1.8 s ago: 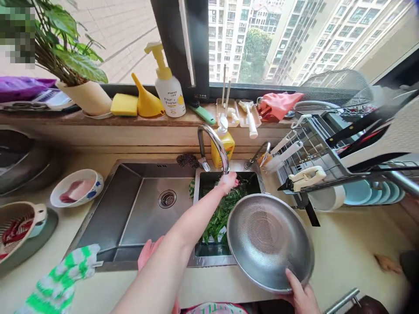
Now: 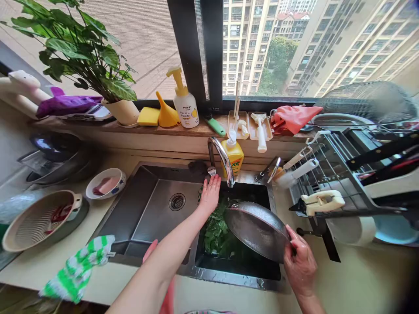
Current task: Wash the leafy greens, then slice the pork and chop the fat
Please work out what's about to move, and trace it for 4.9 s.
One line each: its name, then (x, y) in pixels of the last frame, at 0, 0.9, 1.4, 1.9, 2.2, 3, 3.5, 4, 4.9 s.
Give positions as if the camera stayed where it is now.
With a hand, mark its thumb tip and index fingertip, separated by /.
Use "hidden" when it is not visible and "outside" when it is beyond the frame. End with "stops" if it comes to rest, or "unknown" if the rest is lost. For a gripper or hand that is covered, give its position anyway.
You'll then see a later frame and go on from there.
stainless steel basin: (258, 230) (189, 212) (181, 208) (175, 205) (175, 205) (175, 205) (175, 205) (175, 205) hidden
white ceramic bowl: (106, 184) (106, 184) (106, 184) (105, 181) (110, 183) (185, 239) outside outside outside
piece of raw pork: (106, 185) (106, 185) (106, 185) (106, 182) (110, 184) (184, 237) outside outside outside
left hand: (216, 192)/(221, 178) (156, 219)/(161, 205) unknown
right hand: (288, 244)/(288, 245) (232, 257)/(239, 244) (206, 252)/(212, 243) (181, 245)/(185, 242) (187, 260)/(192, 255) (193, 287)/(201, 271) outside unknown

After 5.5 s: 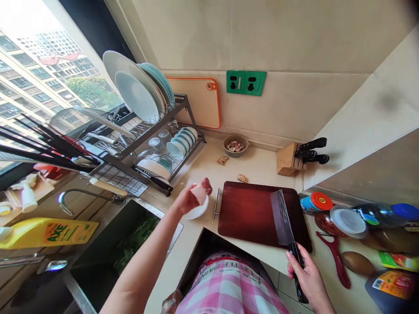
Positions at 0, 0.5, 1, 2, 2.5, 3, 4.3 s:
piece of raw pork: (201, 190) (239, 212) (239, 209) (240, 204) stops
black-handled cleaver: (286, 234) (275, 226) (253, 227) (254, 220) (252, 219) (248, 207) (240, 201)
left hand: (197, 185)/(204, 188) (234, 213)/(227, 210) (241, 225)/(235, 214) (240, 213)/(236, 202) (239, 213)/(236, 204) (239, 215)/(237, 208) (234, 216)/(234, 206)
right hand: (287, 252)/(288, 242) (289, 260)/(283, 244) (276, 254)/(266, 240) (273, 242)/(268, 236) (269, 238)/(265, 231) (266, 232)/(263, 226) (255, 226)/(255, 223)

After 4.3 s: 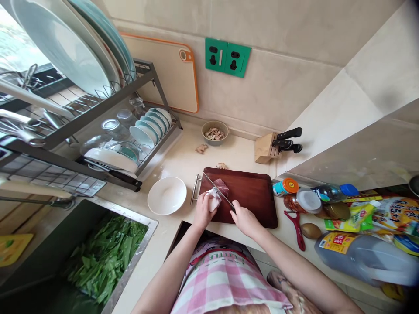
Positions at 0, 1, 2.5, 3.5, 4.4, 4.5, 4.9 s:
piece of raw pork: (218, 192) (232, 199) (242, 202) stops
black-handled cleaver: (221, 193) (270, 222) (253, 220) (252, 215) (250, 204) (248, 195) (247, 208)
left hand: (215, 206)/(214, 197) (229, 202)/(237, 193) (243, 210)/(246, 202) (242, 204)/(245, 200) (241, 204)/(242, 200) (239, 206)/(240, 200) (241, 207)/(243, 203)
right hand: (235, 215)/(235, 211) (278, 247)/(276, 239) (272, 250)/(265, 244) (263, 234)/(261, 232) (263, 224)/(261, 222) (259, 214)/(258, 213) (262, 231)/(261, 231)

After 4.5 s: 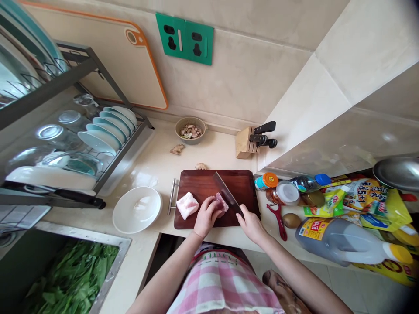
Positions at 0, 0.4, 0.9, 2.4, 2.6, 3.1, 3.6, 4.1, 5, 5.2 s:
piece of raw pork: (221, 205) (221, 203) (221, 203) (217, 197) (217, 196) (216, 202) (218, 202) (217, 205) (212, 211) (204, 214)
black-handled cleaver: (228, 195) (228, 211) (234, 220) (223, 202) (226, 201) (239, 208) (240, 207) (231, 205) (222, 207) (220, 200)
left hand: (219, 210)/(221, 203) (221, 210)/(224, 205) (220, 209)/(223, 203) (213, 203)/(219, 198) (217, 204)/(223, 199) (212, 209)/(217, 203) (213, 206)/(219, 202) (212, 204)/(218, 201) (209, 213)/(213, 210) (204, 212)/(207, 214)
right hand: (240, 215)/(240, 214) (244, 233)/(242, 233) (250, 242)/(248, 241) (238, 220)/(236, 216) (240, 219)/(237, 215) (257, 226)/(255, 225) (258, 224)/(256, 224) (248, 218)/(247, 219) (235, 224)/(234, 223) (228, 219)/(228, 219)

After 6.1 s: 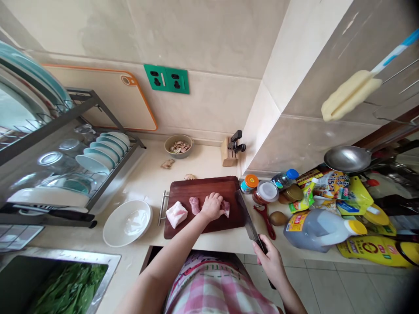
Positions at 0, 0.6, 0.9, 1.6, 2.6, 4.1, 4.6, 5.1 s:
piece of raw pork: (223, 208) (221, 208) (218, 202) (215, 197) stops
black-handled cleaver: (249, 222) (242, 215) (238, 216) (227, 207) (219, 194) (219, 192) (217, 186) (224, 203)
left hand: (225, 212)/(223, 203) (225, 211)/(220, 207) (221, 202)/(224, 198) (220, 198)/(222, 198) stops
right hand: (254, 242)/(255, 239) (251, 233)/(250, 229) (247, 236)/(246, 230) (242, 230)/(236, 222) (231, 212)/(228, 208) (227, 209)/(226, 203) (225, 206)/(224, 202) (232, 220)/(230, 215)

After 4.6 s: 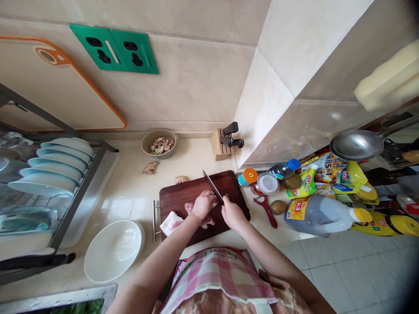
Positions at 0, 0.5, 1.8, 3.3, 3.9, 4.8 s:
piece of raw pork: (214, 201) (214, 202) (212, 204) (211, 208) (210, 207) (208, 210)
black-handled cleaver: (215, 188) (225, 206) (221, 206) (217, 198) (208, 188) (229, 211)
left hand: (217, 200)/(218, 203) (216, 201)/(219, 203) (217, 218)/(216, 208) (214, 220)/(216, 210) (213, 219)/(214, 210) (211, 218)/(211, 214)
right hand: (226, 210)/(224, 204) (237, 224)/(233, 218) (233, 222)/(229, 217) (228, 214)/(225, 211) (219, 206)/(217, 203) (247, 225)/(243, 223)

